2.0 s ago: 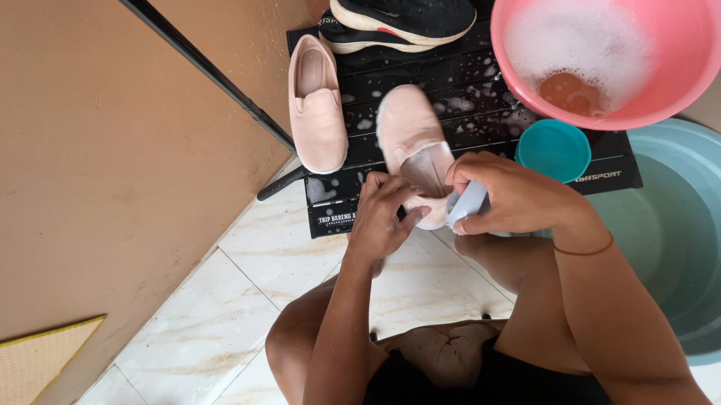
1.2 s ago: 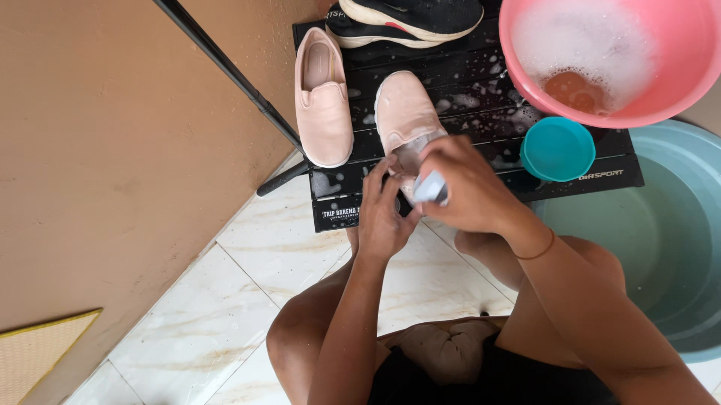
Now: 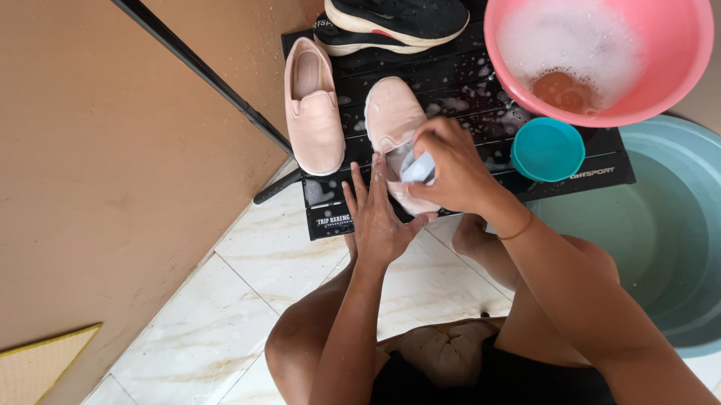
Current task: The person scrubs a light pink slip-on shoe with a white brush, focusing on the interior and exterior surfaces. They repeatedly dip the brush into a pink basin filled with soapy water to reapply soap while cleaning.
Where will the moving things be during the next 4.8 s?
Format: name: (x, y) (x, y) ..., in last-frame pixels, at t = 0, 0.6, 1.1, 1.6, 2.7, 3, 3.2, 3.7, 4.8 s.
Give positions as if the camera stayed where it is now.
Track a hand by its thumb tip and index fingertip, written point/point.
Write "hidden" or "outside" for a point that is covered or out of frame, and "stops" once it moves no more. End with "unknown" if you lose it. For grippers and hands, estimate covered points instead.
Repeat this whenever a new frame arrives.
light pink slip-on shoe: (401, 144) (401, 138) (407, 136) (417, 134) stops
white scrub brush: (418, 169) (425, 151) (428, 174) (414, 175) (405, 205) (402, 196) (398, 196) (400, 194) (398, 170)
left hand: (434, 220)/(379, 156) (418, 217)/(372, 155) (418, 209)/(367, 156) (418, 215)/(382, 157) (413, 215)/(387, 172) (413, 212)/(387, 172) (411, 214)/(384, 174) (409, 215)/(384, 172) (414, 211)/(382, 168)
right hand: (413, 189)/(422, 160) (410, 168)/(429, 141) (423, 194)/(424, 169) (410, 193)/(407, 166) (400, 226)/(395, 204) (398, 216)/(391, 193) (395, 214)/(384, 192) (396, 210)/(387, 188) (393, 185)/(393, 165)

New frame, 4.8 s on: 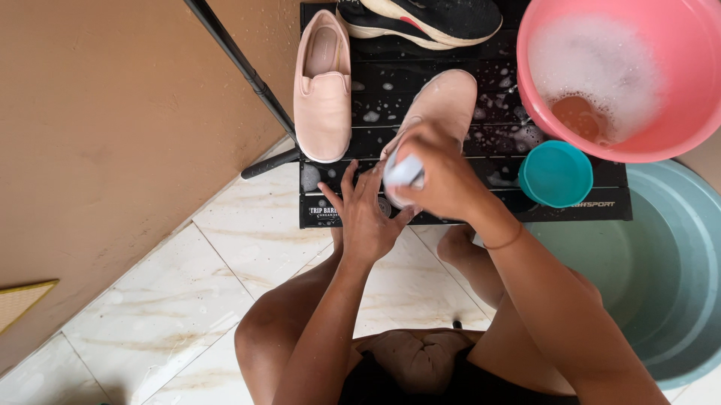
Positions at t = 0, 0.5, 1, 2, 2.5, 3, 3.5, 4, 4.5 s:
left hand: (410, 215)/(385, 166) (408, 213)/(370, 154) (410, 212)/(369, 153) (412, 218)/(373, 154) (410, 215)/(374, 152) (411, 217)/(373, 153) (410, 216)/(374, 150) (410, 214)/(365, 151) (407, 214)/(366, 150)
right hand: (395, 185)/(398, 165) (395, 178)/(399, 156) (392, 174)/(401, 155) (407, 183)/(416, 162) (413, 188)/(421, 163) (408, 190)/(414, 165) (403, 178)/(414, 154) (393, 169)/(403, 151) (407, 184)/(418, 164)

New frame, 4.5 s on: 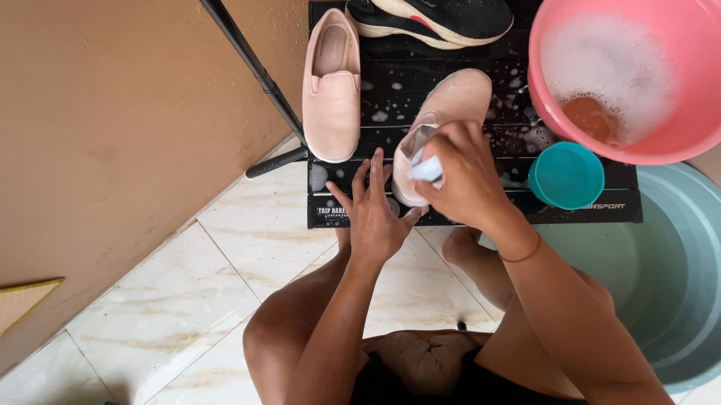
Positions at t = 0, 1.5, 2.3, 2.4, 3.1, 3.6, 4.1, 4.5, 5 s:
light pink slip-on shoe: (440, 133) (436, 135) (434, 139) (435, 138) (431, 153) stops
white scrub brush: (427, 169) (457, 167) (476, 158) (471, 157) (445, 180) (432, 187) (425, 200) stops
left hand: (416, 215)/(376, 150) (422, 218)/(401, 158) (433, 198)/(409, 169) (431, 199)/(418, 179) (412, 200)/(399, 176) (405, 194)/(401, 171) (402, 190)/(396, 170) (398, 191)/(393, 169) (399, 188)/(398, 165)
right hand: (417, 184)/(429, 164) (444, 180)/(459, 162) (452, 170)/(478, 155) (450, 168)/(473, 154) (434, 197)/(446, 174) (422, 205)/(428, 181) (420, 214)/(421, 194) stops

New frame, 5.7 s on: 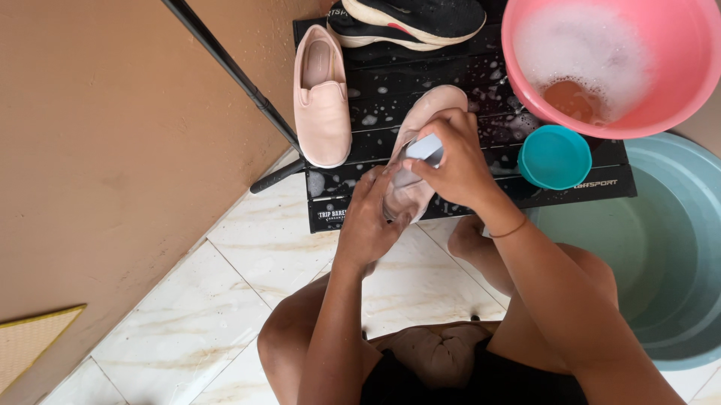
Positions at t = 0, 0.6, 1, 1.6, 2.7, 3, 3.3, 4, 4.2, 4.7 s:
light pink slip-on shoe: (424, 152) (423, 147) (423, 148) (423, 148) (425, 147) (426, 148) (425, 147) (426, 148) (436, 149) (440, 144)
white scrub brush: (422, 150) (425, 192) (435, 174) (422, 192) (424, 184) (578, 41) (562, 84) (461, 133) (429, 153) (392, 167)
left hand: (412, 213)/(399, 165) (415, 221)/(386, 160) (417, 221)/(383, 159) (416, 225)/(386, 155) (414, 226)/(386, 159) (416, 224)/(392, 155) (433, 210)/(404, 162) (419, 204)/(431, 194) (419, 208)/(433, 196) (417, 209)/(426, 203)
right hand: (408, 164)/(421, 141) (412, 211)/(417, 185) (427, 189)/(435, 167) (411, 212)/(418, 188) (415, 200)/(418, 176) (552, 43)/(591, 35) (540, 101)/(570, 76) (447, 146)/(466, 124) (412, 170)/(427, 145) (388, 182)/(387, 160)

